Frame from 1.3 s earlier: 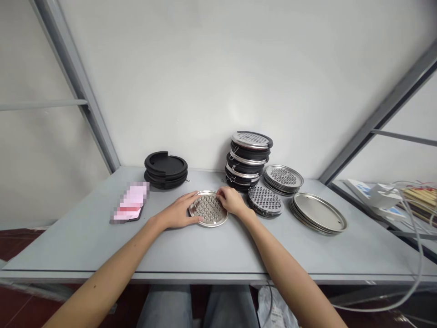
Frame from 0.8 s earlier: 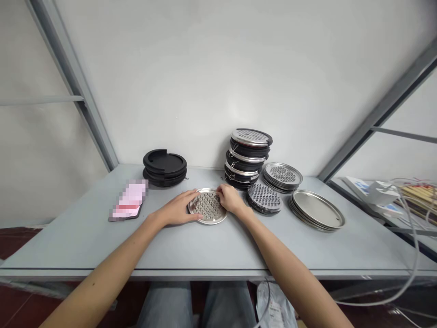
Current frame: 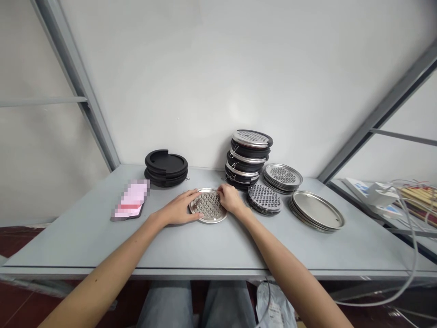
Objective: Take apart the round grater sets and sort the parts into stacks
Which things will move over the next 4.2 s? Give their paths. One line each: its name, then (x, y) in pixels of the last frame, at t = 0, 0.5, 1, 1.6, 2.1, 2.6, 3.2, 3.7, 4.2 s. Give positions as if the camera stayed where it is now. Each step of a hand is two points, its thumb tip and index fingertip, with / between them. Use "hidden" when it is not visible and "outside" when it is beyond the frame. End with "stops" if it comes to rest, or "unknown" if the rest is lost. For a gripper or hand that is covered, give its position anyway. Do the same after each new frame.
perforated metal grater disc: (209, 206) (209, 206) (209, 206) (209, 206) (208, 212) (208, 212) (215, 202) (268, 194) (266, 193)
left hand: (202, 216)/(202, 192) (201, 218)/(202, 192) (201, 219)/(201, 192) (199, 222)/(202, 192) (198, 228)/(204, 192) (198, 229)/(203, 192) (197, 229)/(201, 188) (196, 225)/(202, 190) (196, 224)/(202, 192)
right hand: (219, 192)/(218, 193) (220, 192)/(218, 193) (223, 189)/(221, 189) (216, 195)/(214, 195) (217, 199)/(215, 200) (216, 198)/(215, 201) (225, 187)/(224, 187) (286, 190)/(284, 190) (283, 190)/(281, 190)

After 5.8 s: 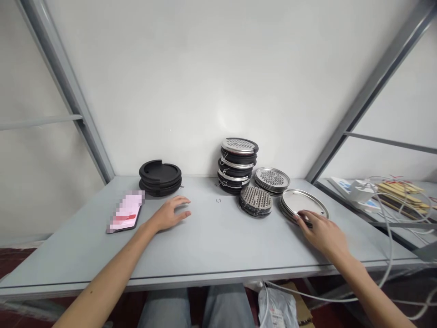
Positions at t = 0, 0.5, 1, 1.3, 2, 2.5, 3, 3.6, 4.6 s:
small metal ring clip: (218, 200) (218, 200) (212, 202) (208, 204) (198, 208) (195, 206) (214, 199) (217, 202) (217, 202)
rimmed perforated metal lid: (239, 145) (239, 145) (239, 145) (239, 145) (239, 145) (239, 145) (239, 145) (237, 145) (196, 204)
black round plastic holder: (238, 155) (238, 155) (238, 155) (238, 155) (238, 155) (238, 155) (238, 155) (234, 154) (194, 209)

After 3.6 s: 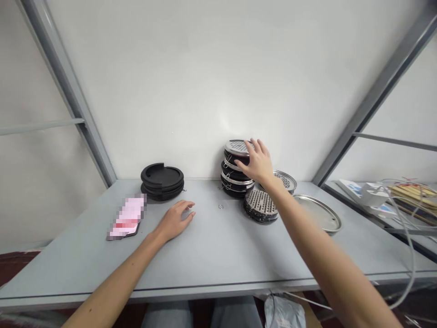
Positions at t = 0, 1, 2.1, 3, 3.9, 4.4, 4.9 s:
rimmed perforated metal lid: (240, 147) (199, 209) (236, 180) (210, 206) (230, 191) (259, 184) (278, 179)
black round plastic holder: (238, 157) (197, 214) (195, 214) (201, 221) stops
round metal tray with red underside: hidden (200, 220) (236, 185) (207, 209) (209, 211) (209, 206) (208, 206)
left hand: (193, 213)/(195, 207) (186, 214)/(196, 208) (189, 223)/(194, 213) (202, 205)/(192, 184) (208, 221)/(198, 196) (208, 220)/(193, 199) (207, 220)/(193, 199)
right hand: (238, 160)/(244, 142) (216, 213)/(209, 200) (257, 181)/(251, 177) (205, 227)/(204, 201) (247, 193)/(241, 184) unknown

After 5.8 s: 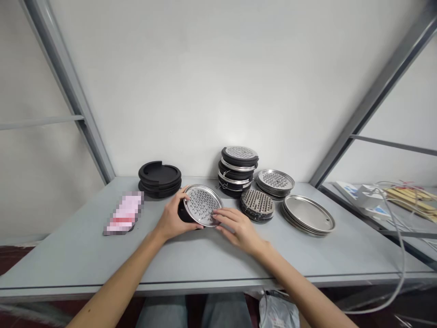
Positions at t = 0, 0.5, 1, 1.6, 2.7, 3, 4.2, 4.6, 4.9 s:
black round plastic holder: (189, 214) (195, 215) (205, 204) (210, 176) (178, 167) (176, 171) (159, 171) stops
round metal tray with red underside: (203, 206) (182, 193) (174, 199) (198, 217) stops
perforated metal grater disc: (203, 204) (182, 192) (174, 198) (198, 216) stops
left hand: (202, 226)/(189, 201) (182, 206)/(166, 194) (167, 217)/(153, 200) (194, 229)/(188, 194) (151, 174)/(147, 166) (151, 177)/(147, 168) (150, 177)/(146, 169) (194, 221)/(197, 200) (194, 231)/(193, 200)
right hand: (219, 228)/(212, 217) (205, 231)/(207, 201) (226, 206)/(217, 200) (232, 179)/(229, 174) (196, 173)/(188, 170) (193, 174)/(185, 172) (179, 181)/(169, 170) (220, 205)/(216, 203) (219, 207)/(219, 207)

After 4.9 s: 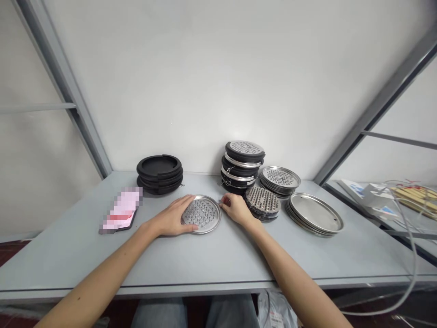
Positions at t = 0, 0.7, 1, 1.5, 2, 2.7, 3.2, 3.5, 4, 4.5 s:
small metal ring clip: (220, 202) (204, 194) (203, 199) hidden hidden hidden (208, 198) (215, 198) hidden hidden
left hand: (195, 229)/(195, 196) (191, 207)/(194, 203) (199, 215)/(198, 198) (205, 234)/(202, 200) (202, 237)/(202, 201) (202, 237)/(202, 202) (201, 239)/(201, 203) (198, 235)/(199, 201) (193, 215)/(195, 198) (198, 229)/(199, 203)
right hand: (222, 204)/(221, 203) (207, 195)/(204, 195) (207, 201)/(204, 201) (209, 199)/(206, 200) (209, 202)/(207, 203) (210, 201)/(207, 202) (211, 198)/(209, 199) (217, 199)/(215, 197) (212, 201)/(210, 201) (211, 203)/(210, 205)

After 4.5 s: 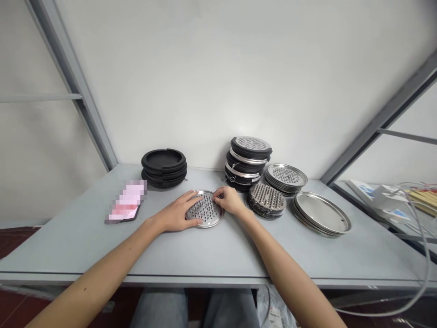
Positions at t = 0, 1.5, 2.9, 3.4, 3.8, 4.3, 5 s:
round metal tray with red underside: (204, 210) (205, 208) (206, 210) (349, 198) (324, 208) (332, 209) (332, 209)
perforated metal grater disc: (205, 210) (271, 192) stops
round grater set in black holder: (251, 147) (251, 147) (251, 147) (251, 147) (251, 147) (249, 145) (201, 183)
left hand: (201, 223)/(203, 197) (200, 222)/(197, 186) (196, 223)/(201, 191) (194, 205)/(203, 191) (195, 204)/(203, 195) (193, 201)/(198, 198) (181, 185)/(189, 177)
right hand: (215, 198)/(213, 200) (286, 187)/(285, 186) (220, 224)/(211, 218) (347, 222)/(340, 210) (320, 224)/(319, 215) (246, 157)/(250, 142) (207, 208)/(195, 203)

